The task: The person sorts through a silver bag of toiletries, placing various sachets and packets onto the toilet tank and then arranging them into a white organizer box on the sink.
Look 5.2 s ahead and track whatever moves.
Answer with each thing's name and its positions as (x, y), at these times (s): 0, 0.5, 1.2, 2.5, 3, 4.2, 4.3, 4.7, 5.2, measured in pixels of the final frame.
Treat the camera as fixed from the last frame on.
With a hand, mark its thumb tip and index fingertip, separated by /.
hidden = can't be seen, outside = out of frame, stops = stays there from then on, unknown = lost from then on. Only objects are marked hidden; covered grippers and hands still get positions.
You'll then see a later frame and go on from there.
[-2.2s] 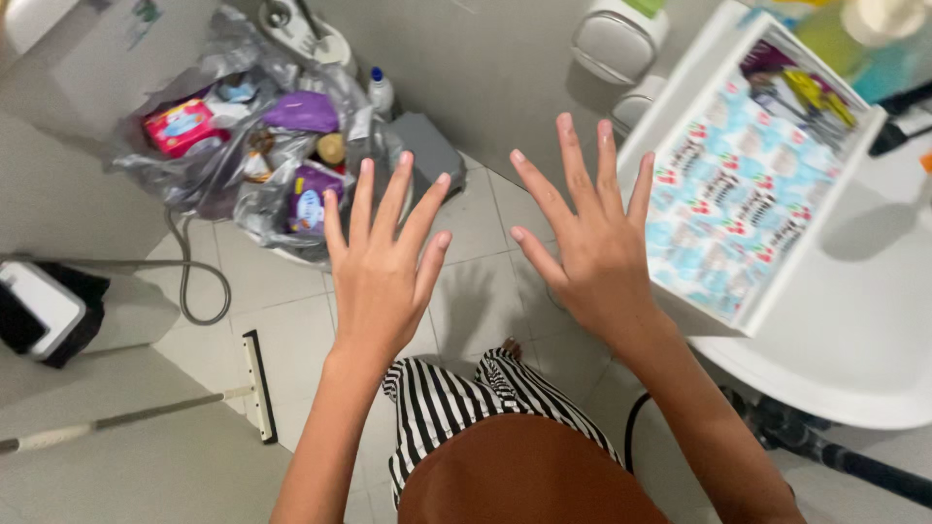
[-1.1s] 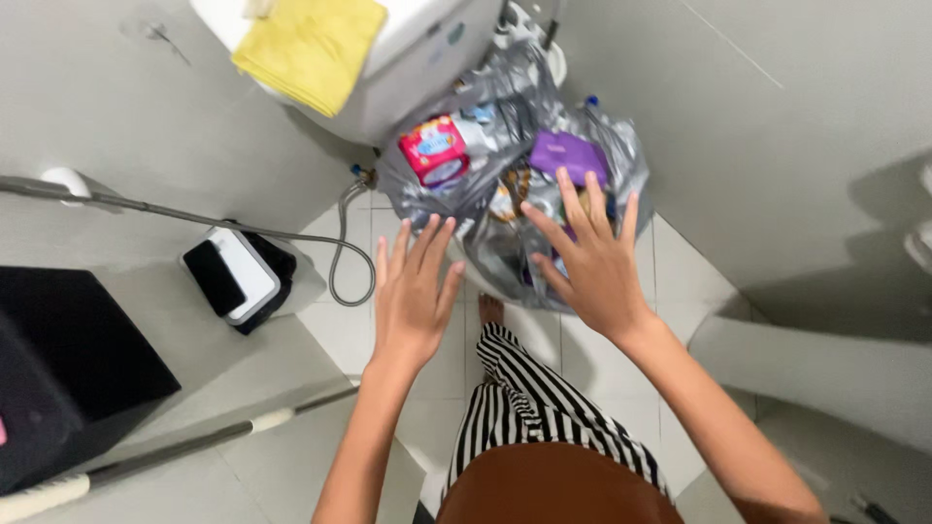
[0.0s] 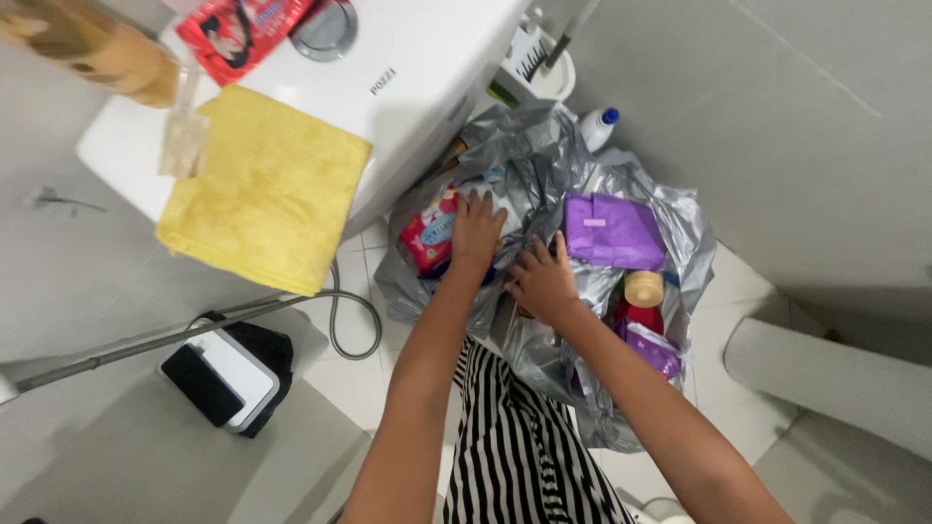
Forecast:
white wrapped panty liners: (495, 201) (495, 201) (512, 210) (418, 207) (418, 208) (523, 314) (534, 331) (504, 432) (454, 504)
left hand: (495, 230)/(497, 213) (493, 228)/(501, 210) (504, 222)/(508, 210) (429, 220)/(413, 189) (431, 218)/(413, 189) (511, 305)/(492, 278) (522, 315)/(498, 288) (498, 373)/(483, 334) (459, 426)/(432, 381)
right hand: (508, 285)/(513, 267) (509, 286)/(512, 269) (510, 287)/(511, 270) (435, 186)/(447, 194) (446, 184)/(457, 171) (537, 291)/(530, 291) (540, 303)/(530, 298) (520, 329)/(531, 320) (503, 372)/(483, 347)

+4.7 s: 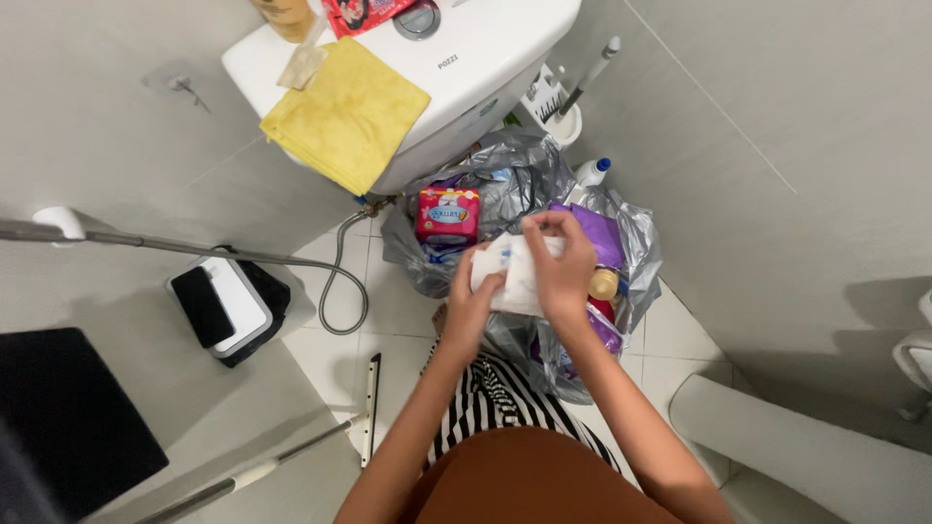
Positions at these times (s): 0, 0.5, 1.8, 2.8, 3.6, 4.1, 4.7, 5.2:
white wrapped panty liners: (510, 272) (478, 280) (433, 191) (351, 39) (365, 43) outside outside outside
left hand: (500, 272)/(491, 246) (470, 280)/(452, 252) (434, 196)/(405, 177) (375, 81)/(311, 29) (351, 62)/(318, 40) outside outside (391, 5)/outside
right hand: (528, 222)/(535, 221) (514, 233)/(499, 223) (464, 197)/(464, 157) (392, 57)/(410, 14) (418, 79)/(422, 53) (403, 43)/(408, 0) (411, 30)/outside (403, 2)/outside

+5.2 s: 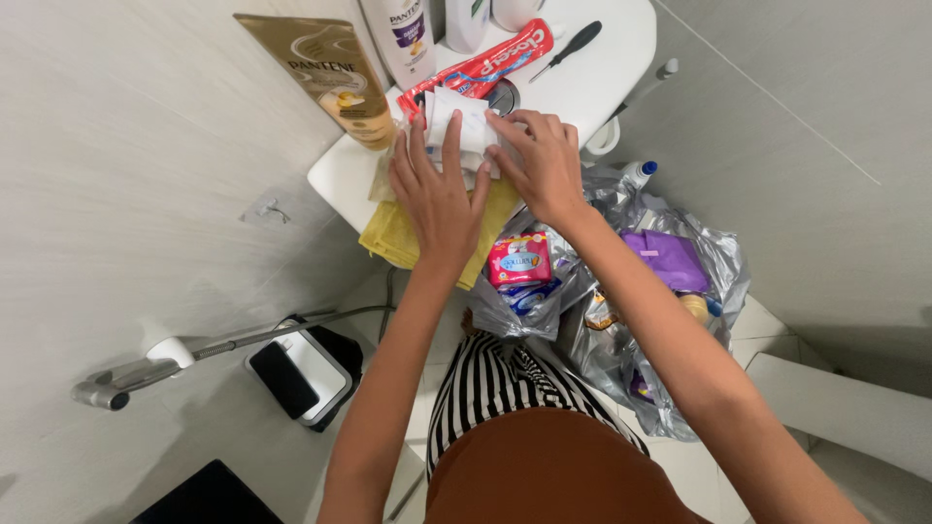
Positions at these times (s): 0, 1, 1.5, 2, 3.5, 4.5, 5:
white wrapped panty liners: (459, 131) (403, 161) stops
purple and white Pantene sachets: hidden hidden hidden (559, 288) (578, 294) (574, 329) (575, 329)
left hand: (485, 165)/(455, 114) (517, 267)/(516, 252) (517, 232)/(519, 223) (526, 223)/(527, 210) (567, 312)/(569, 303) (553, 295)/(550, 292) (547, 304)/(538, 297)
right hand: (494, 151)/(491, 114) (540, 280)/(530, 263) (575, 317)/(572, 314) (575, 314)/(566, 309) (574, 280)/(571, 273) (584, 346)/(579, 316) (583, 349)/(580, 313)

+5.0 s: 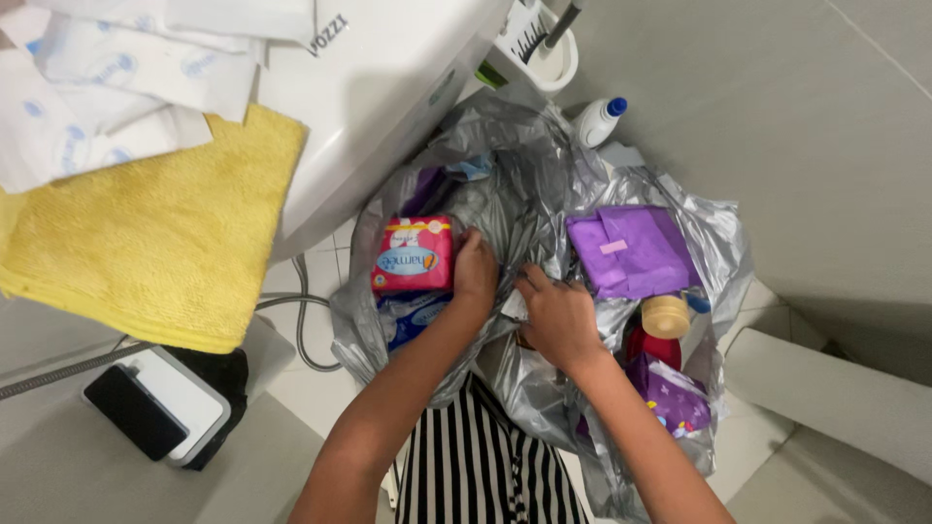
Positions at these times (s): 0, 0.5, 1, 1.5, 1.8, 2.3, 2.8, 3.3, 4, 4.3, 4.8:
purple and white Pantene sachets: (515, 303) (518, 299) (509, 287) (490, 250) (489, 260) (479, 298) (486, 297) (540, 105) (534, 113) (536, 112) (541, 213)
dark blue packet: (414, 317) (414, 317) (437, 315) (410, 328) (398, 333) (420, 272) (440, 273) (436, 238) stops
silver plastic bag: (449, 247) (449, 247) (449, 247) (449, 247) (449, 247) (449, 247) (449, 247) (474, 210) (458, 217) (458, 220) (462, 229)
left hand: (486, 256)/(476, 248) (491, 262)/(486, 266) (458, 237)/(449, 241) (433, 236)/(442, 233) (459, 236)/(467, 236) (414, 141)/(425, 142) (474, 237)/(473, 199) (455, 153)/(451, 129) (474, 111)/(470, 100) (468, 142)/(463, 135) (507, 215)/(499, 215)
right hand: (525, 328)/(521, 282) (527, 322)/(522, 280) (511, 310)/(505, 269) (514, 246)/(503, 215) (487, 246)/(471, 251) (497, 309)/(476, 280) (515, 309)/(486, 284) (528, 121)/(525, 88) (521, 124)/(528, 121) (525, 128)/(529, 116) (573, 173)/(545, 172)

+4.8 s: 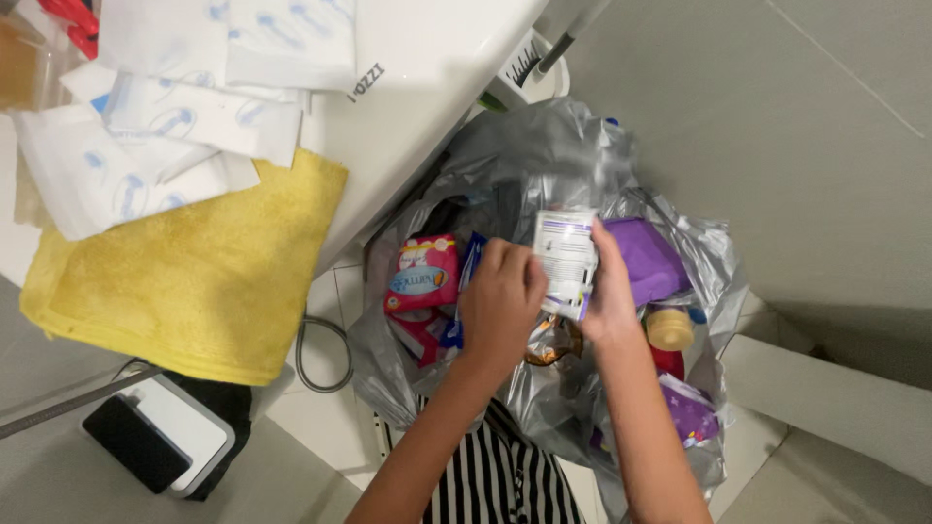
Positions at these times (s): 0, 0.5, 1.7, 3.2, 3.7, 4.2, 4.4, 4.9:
purple and white Pantene sachets: (565, 262) (580, 286) (567, 238) (490, 297) (515, 165) (477, 242) (482, 273) (475, 340)
large pink Charmee pack: (424, 275) (424, 275) (424, 275) (424, 275) (424, 275) (399, 334) (412, 273) (433, 267)
small pink pack: (422, 336) (422, 336) (422, 336) (422, 336) (422, 336) (422, 336) (422, 336) (402, 340)
light blue packet: hidden (497, 223) (469, 316) stops
dark purple pack: hidden hidden hidden (439, 249) (468, 235) (465, 261) stops
silver plastic bag: (481, 255) (481, 255) (495, 307) (457, 301) (447, 289) (439, 320) stops
left hand: (535, 263)/(527, 263) (500, 249)/(499, 241) (499, 212)/(498, 200) (431, 269)/(391, 240) (454, 245)/(444, 212) (390, 339)/(418, 277) (420, 302)/(386, 218) (408, 344)/(414, 335)
right hand: (594, 225)/(567, 224) (577, 282)/(572, 237) (557, 214)/(558, 209) (491, 311)/(469, 244) (510, 177)/(517, 102) (473, 249)/(454, 199) (483, 285)/(458, 240) (503, 387)/(456, 370)

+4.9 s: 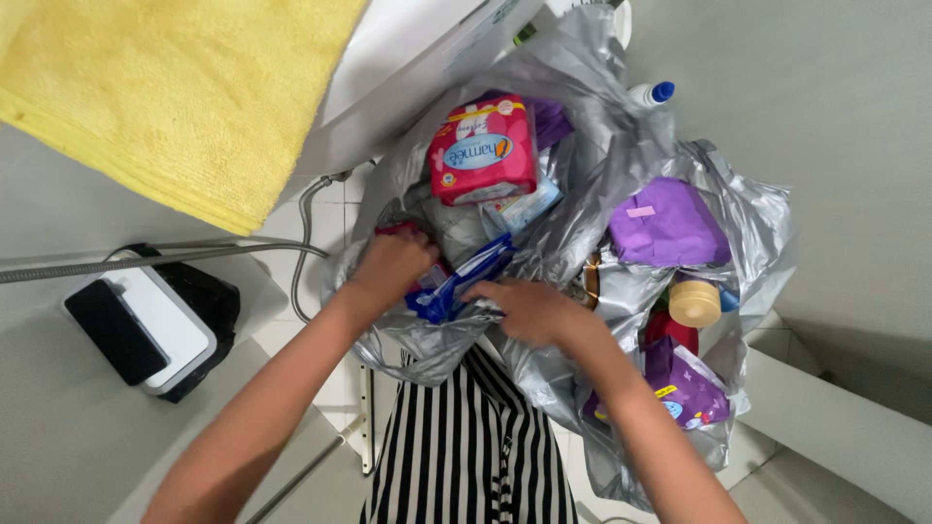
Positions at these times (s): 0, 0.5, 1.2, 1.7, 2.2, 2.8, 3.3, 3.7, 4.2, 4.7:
purple and white Pantene sachets: (494, 264) (473, 322) (493, 331) (524, 319) (605, 381) (510, 507) outside outside outside outside
dark blue packet: (462, 279) (464, 287) (482, 300) (415, 414) stops
small pink pack: (415, 255) (461, 230) (445, 262) (355, 410) (355, 410) (355, 410) (355, 410) (355, 410) (355, 410) hidden
left hand: (418, 265)/(426, 257) (434, 245)/(451, 193) (435, 258)/(448, 217) (371, 305)/(320, 273) (464, 348)/(426, 301) (497, 521)/(498, 492) outside outside outside outside
right hand: (509, 321)/(464, 295) (497, 333)/(460, 318) (509, 352)/(478, 329) (519, 342)/(501, 293) (599, 378)/(603, 335) (529, 489)/(552, 449) outside outside outside outside

